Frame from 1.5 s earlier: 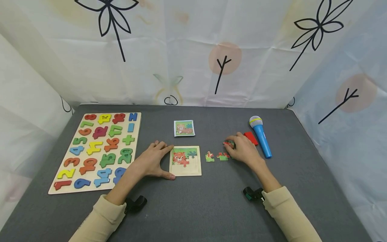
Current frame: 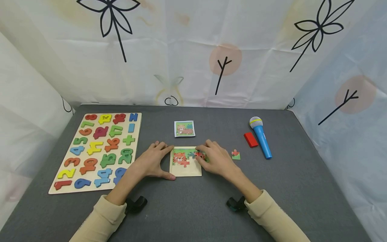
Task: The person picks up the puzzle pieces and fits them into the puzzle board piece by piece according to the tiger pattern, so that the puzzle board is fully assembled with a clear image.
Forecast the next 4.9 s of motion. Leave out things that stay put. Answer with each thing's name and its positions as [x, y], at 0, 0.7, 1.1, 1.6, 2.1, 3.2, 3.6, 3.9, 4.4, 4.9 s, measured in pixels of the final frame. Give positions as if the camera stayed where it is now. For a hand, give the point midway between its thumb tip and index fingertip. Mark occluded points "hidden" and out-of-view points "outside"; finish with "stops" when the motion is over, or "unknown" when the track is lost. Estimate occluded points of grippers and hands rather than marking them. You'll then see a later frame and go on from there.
orange and blue jigsaw piece: [200, 155] [192, 159] stops
light green corner jigsaw piece: [210, 157] [210, 157] [210, 157] [210, 157] [210, 157] [210, 157] [210, 156] [210, 157] [205, 154] [186, 160]
right hand: [195, 155] [188, 161] [187, 162] [188, 162] [188, 161] [199, 156] [204, 160] [204, 160] [199, 157] [180, 163]

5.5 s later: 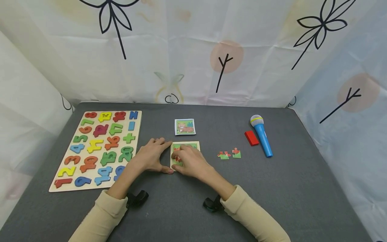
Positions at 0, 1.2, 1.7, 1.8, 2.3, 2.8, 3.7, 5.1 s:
green and orange edge jigsaw piece: [224, 155] [224, 155] [224, 155] [224, 155] [224, 155] [224, 155] [224, 155] [203, 157]
right hand: [170, 165] [174, 165] [175, 166] [175, 166] [187, 159] [211, 154] [220, 157] [197, 159]

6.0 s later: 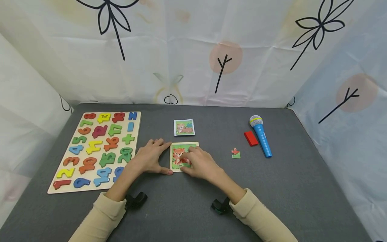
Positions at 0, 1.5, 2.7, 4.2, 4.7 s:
green and orange corner jigsaw piece: [236, 154] [236, 154] [236, 156] [231, 154] [220, 154]
right hand: [179, 166] [190, 160] [229, 156] [226, 156] [215, 156]

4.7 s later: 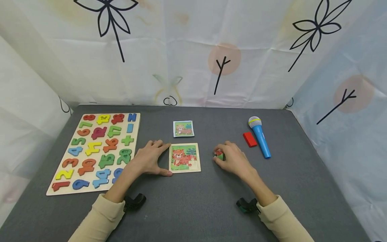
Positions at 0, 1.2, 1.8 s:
green and orange corner jigsaw piece: [219, 155] [192, 163] [193, 164]
right hand: [214, 157] [187, 166] [188, 166]

